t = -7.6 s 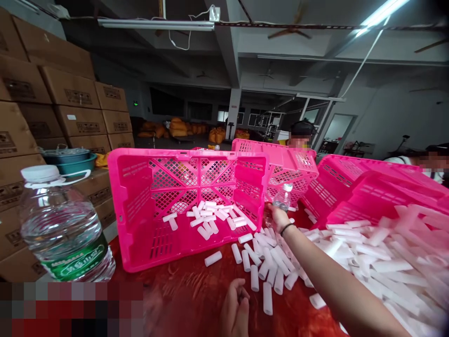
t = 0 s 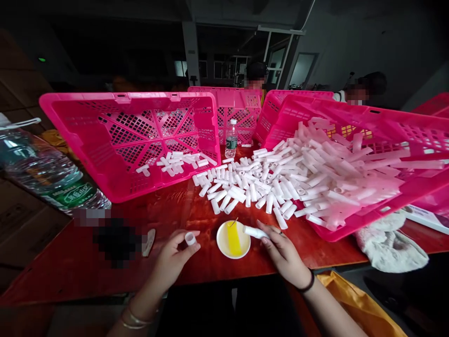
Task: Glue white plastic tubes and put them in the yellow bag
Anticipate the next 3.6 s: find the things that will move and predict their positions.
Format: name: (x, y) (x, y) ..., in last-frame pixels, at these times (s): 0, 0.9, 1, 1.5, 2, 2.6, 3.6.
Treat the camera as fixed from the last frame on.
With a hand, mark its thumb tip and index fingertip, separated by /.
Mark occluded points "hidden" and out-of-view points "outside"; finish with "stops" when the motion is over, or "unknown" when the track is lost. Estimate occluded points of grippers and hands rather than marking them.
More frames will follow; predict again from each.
white plastic tube: (255, 232) (236, 230) (236, 230) (240, 230) (239, 232) (240, 233) (251, 240)
short white plastic tube: (191, 240) (221, 237) (222, 236) (221, 237) (221, 238) (221, 237) (227, 242)
left hand: (198, 243)/(197, 234) (232, 265)/(226, 227) (234, 268)/(227, 230) (234, 268)/(227, 232) (235, 268)/(227, 235) (235, 268)/(227, 232) (228, 246)/(230, 237)
right hand: (264, 239)/(255, 222) (247, 233)/(236, 228) (248, 233)/(237, 229) (247, 234)/(240, 224) (248, 234)/(241, 225) (248, 237)/(242, 229) (260, 243)/(254, 233)

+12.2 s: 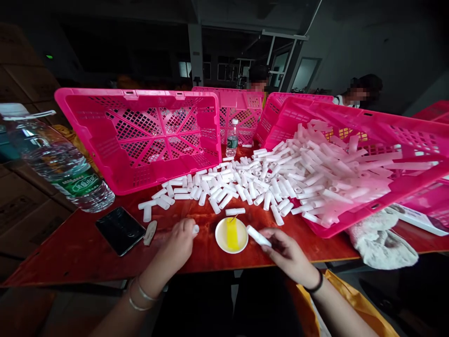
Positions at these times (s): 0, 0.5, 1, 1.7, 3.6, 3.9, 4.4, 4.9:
white plastic tube: (258, 237) (238, 228) (239, 231) (239, 232) hidden hidden hidden hidden
short white plastic tube: (195, 229) (218, 229) (218, 229) (219, 230) hidden hidden hidden hidden
white plastic tube: hidden hidden hidden hidden (278, 215) (277, 217) (251, 234) (241, 236)
short white plastic tube: hidden hidden hidden hidden (153, 202) (156, 208) (209, 236) (220, 233)
left hand: (191, 234)/(197, 229) (232, 261)/(224, 223) (231, 260)/(225, 223) (232, 259)/(225, 222) (160, 205)/(155, 204) (159, 210)/(157, 207) (217, 247)/(215, 231) (232, 261)/(225, 224)
right hand: (264, 244)/(261, 235) (246, 234)/(237, 227) (244, 238)/(238, 227) (247, 237)/(241, 229) unknown

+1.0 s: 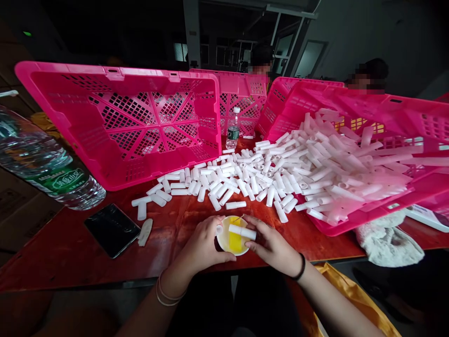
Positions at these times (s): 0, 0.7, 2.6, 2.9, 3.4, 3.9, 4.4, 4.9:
white plastic tube: hidden hidden (281, 212) (280, 213) (255, 234) (244, 237) (244, 240) (248, 245)
short white plastic tube: hidden hidden (146, 199) (151, 206) (209, 237) (221, 233) stops
left hand: (233, 261)/(226, 222) (234, 260)/(226, 220) (154, 202)/(149, 201) (154, 208)/(152, 204) (218, 249)/(215, 231) (234, 262)/(226, 223) (235, 267)/(230, 225) (236, 266)/(228, 225)

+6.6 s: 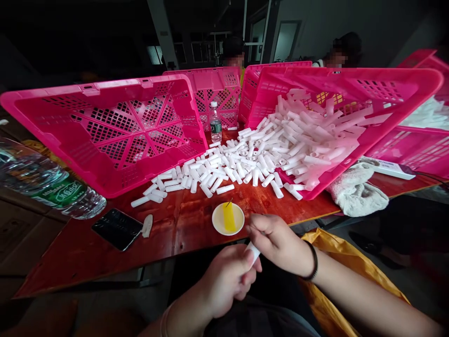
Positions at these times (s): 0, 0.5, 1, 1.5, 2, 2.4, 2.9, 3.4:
white plastic tube: (225, 189) (225, 189) (237, 187) (233, 218) (232, 221) stops
short white plastic tube: hidden (144, 199) (149, 199) (209, 217) stops
left hand: (256, 249)/(256, 267) (147, 200)/(147, 195) (153, 203)/(154, 199) (223, 240)/(215, 211) (229, 240)/(219, 211) (229, 241)/(219, 214) (229, 240)/(220, 211) (229, 241)/(219, 210)
right hand: (244, 228)/(257, 241) (299, 225)/(298, 221) (235, 191)/(236, 189) (243, 220)/(233, 219) (242, 225)/(235, 224) (242, 226)/(234, 220) (243, 225)/(238, 217) (244, 227)/(237, 226)

